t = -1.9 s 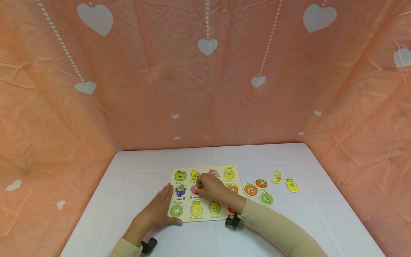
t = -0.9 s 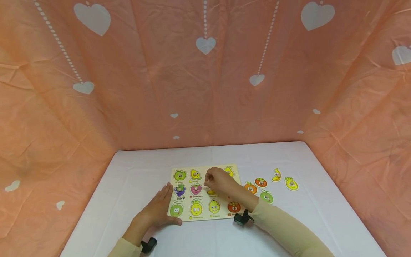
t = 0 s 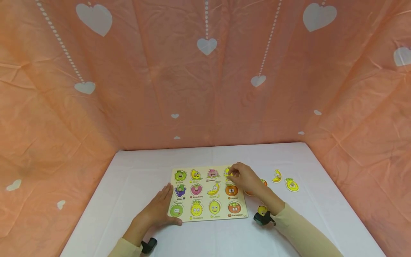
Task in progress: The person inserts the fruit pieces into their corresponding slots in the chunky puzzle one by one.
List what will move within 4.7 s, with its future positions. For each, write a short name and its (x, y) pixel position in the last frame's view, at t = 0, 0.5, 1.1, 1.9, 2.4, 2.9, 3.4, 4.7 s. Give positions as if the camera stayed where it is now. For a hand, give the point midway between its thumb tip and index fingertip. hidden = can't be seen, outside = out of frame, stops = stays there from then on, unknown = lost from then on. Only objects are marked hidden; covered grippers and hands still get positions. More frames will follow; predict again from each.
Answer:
yellow banana puzzle piece: (277, 176) (277, 176) (277, 176) (277, 176) (277, 177) (277, 177) (272, 174) (246, 177)
right hand: (226, 177) (243, 175) (262, 172) (277, 175) (277, 178) (276, 178) (272, 176) (245, 178)

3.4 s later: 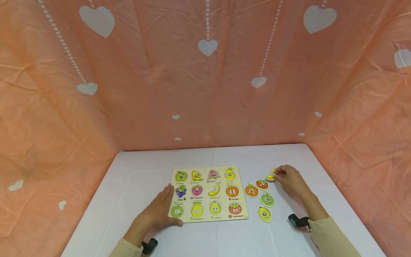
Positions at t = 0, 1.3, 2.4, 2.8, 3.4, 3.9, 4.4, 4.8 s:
yellow banana puzzle piece: (272, 175) (247, 177) (225, 187) (219, 189) (215, 191) stops
right hand: (272, 177) (245, 179) (224, 187) (219, 189) (215, 191) stops

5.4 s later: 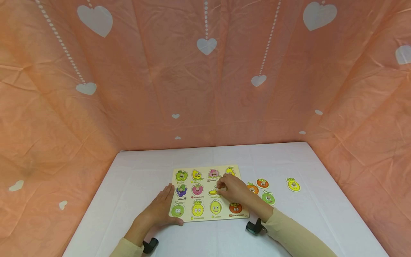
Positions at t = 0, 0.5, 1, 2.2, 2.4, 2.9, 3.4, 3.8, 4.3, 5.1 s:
orange fruit puzzle piece: (253, 188) (253, 188) (253, 188) (253, 188) (251, 189) (251, 189) (250, 187) (245, 187) (238, 188) (232, 189)
right hand: (215, 192) (219, 190) (230, 187) (249, 191) (249, 191) (249, 191) (248, 189) (242, 188) (236, 188) (231, 190)

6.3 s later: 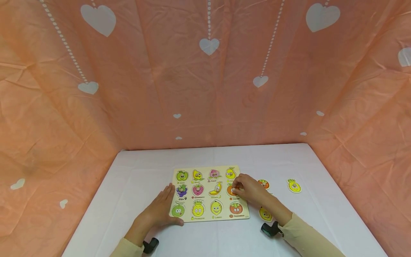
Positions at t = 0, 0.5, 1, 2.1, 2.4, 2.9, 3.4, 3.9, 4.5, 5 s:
green watermelon puzzle piece: (267, 200) (267, 200) (267, 200) (267, 200) (267, 200) (267, 200) (268, 200) (259, 191) (246, 184) (230, 185)
right hand: (230, 191) (231, 191) (235, 191) (261, 193) (264, 198) (265, 200) (266, 200) (258, 192) (243, 184) (228, 186)

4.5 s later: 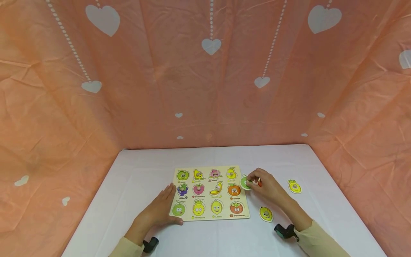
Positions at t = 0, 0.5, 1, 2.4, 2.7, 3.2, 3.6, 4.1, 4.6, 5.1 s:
green watermelon puzzle piece: (247, 183) (231, 184) (216, 188) (186, 205) (183, 207) (180, 208) stops
right hand: (244, 184) (229, 185) (214, 189) (185, 204) (182, 206) (179, 207) (177, 208) (176, 209) (177, 208) (180, 206)

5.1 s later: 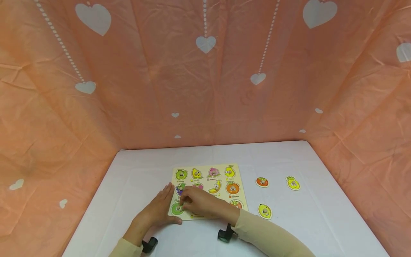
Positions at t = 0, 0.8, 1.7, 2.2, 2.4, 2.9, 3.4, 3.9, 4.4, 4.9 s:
right hand: (179, 206) (199, 192) (228, 187) (242, 188) (247, 190) (256, 200) (259, 209) (261, 212) (262, 212) (260, 209)

